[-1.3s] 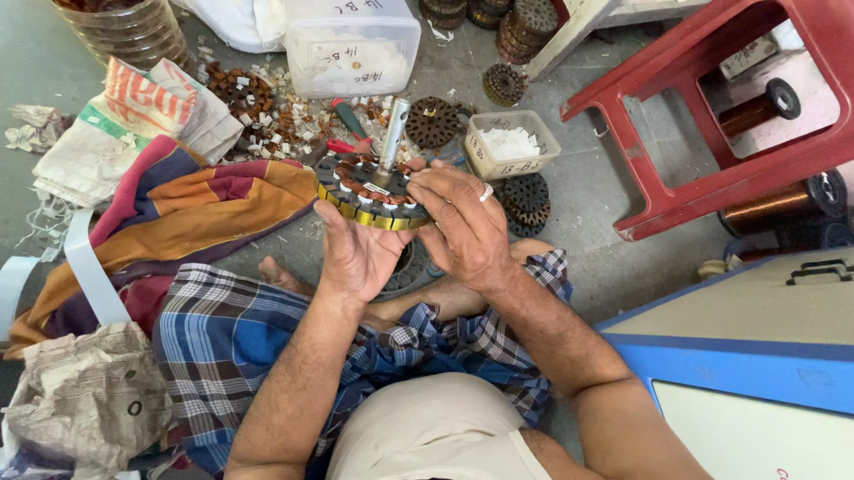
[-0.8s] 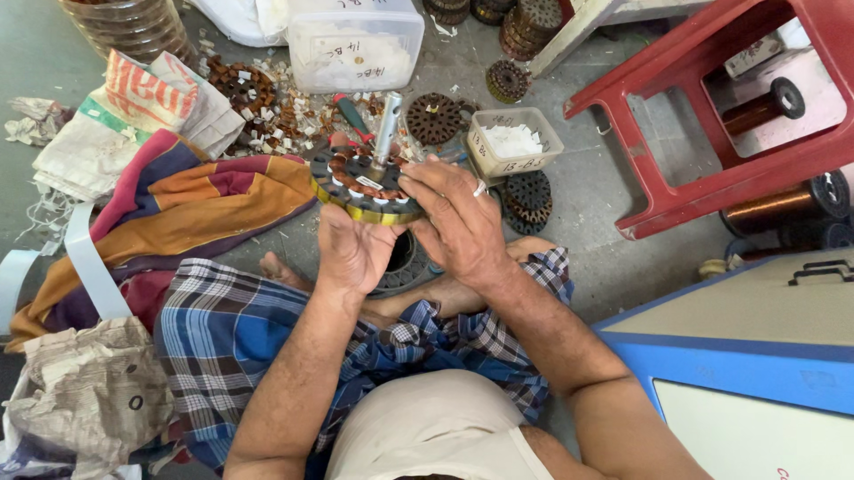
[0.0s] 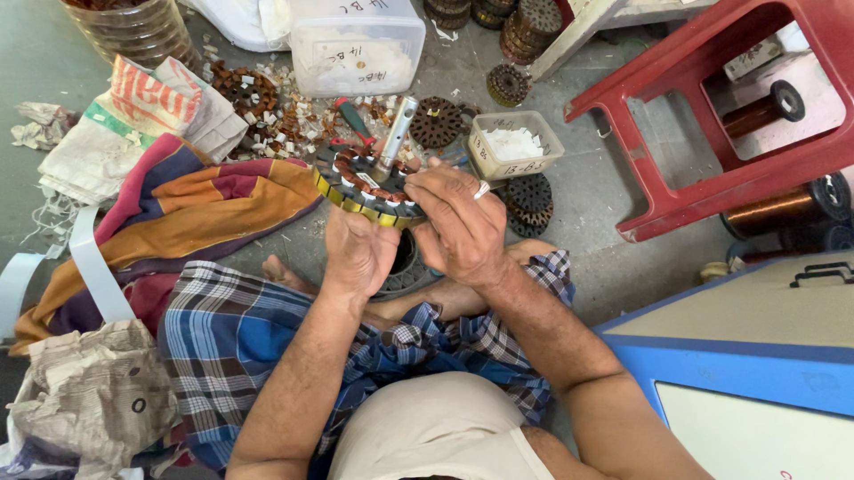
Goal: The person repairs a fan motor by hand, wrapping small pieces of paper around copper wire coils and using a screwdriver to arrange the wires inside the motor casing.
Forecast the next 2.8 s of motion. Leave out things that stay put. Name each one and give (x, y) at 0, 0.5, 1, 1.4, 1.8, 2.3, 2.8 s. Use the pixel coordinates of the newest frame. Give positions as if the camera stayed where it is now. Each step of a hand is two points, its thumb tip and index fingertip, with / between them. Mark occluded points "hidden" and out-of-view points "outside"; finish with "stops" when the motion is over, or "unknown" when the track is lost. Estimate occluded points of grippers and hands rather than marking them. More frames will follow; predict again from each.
left hand: (348, 225)/(379, 148) (307, 208)/(371, 144) (340, 220)/(373, 163) (303, 210)/(362, 142) (315, 209)/(373, 151) stops
right hand: (421, 215)/(413, 184) (417, 213)/(410, 178) (422, 216)/(411, 183) (405, 220)/(407, 181) (425, 208)/(417, 182) (401, 221)/(408, 174) (424, 213)/(413, 187)

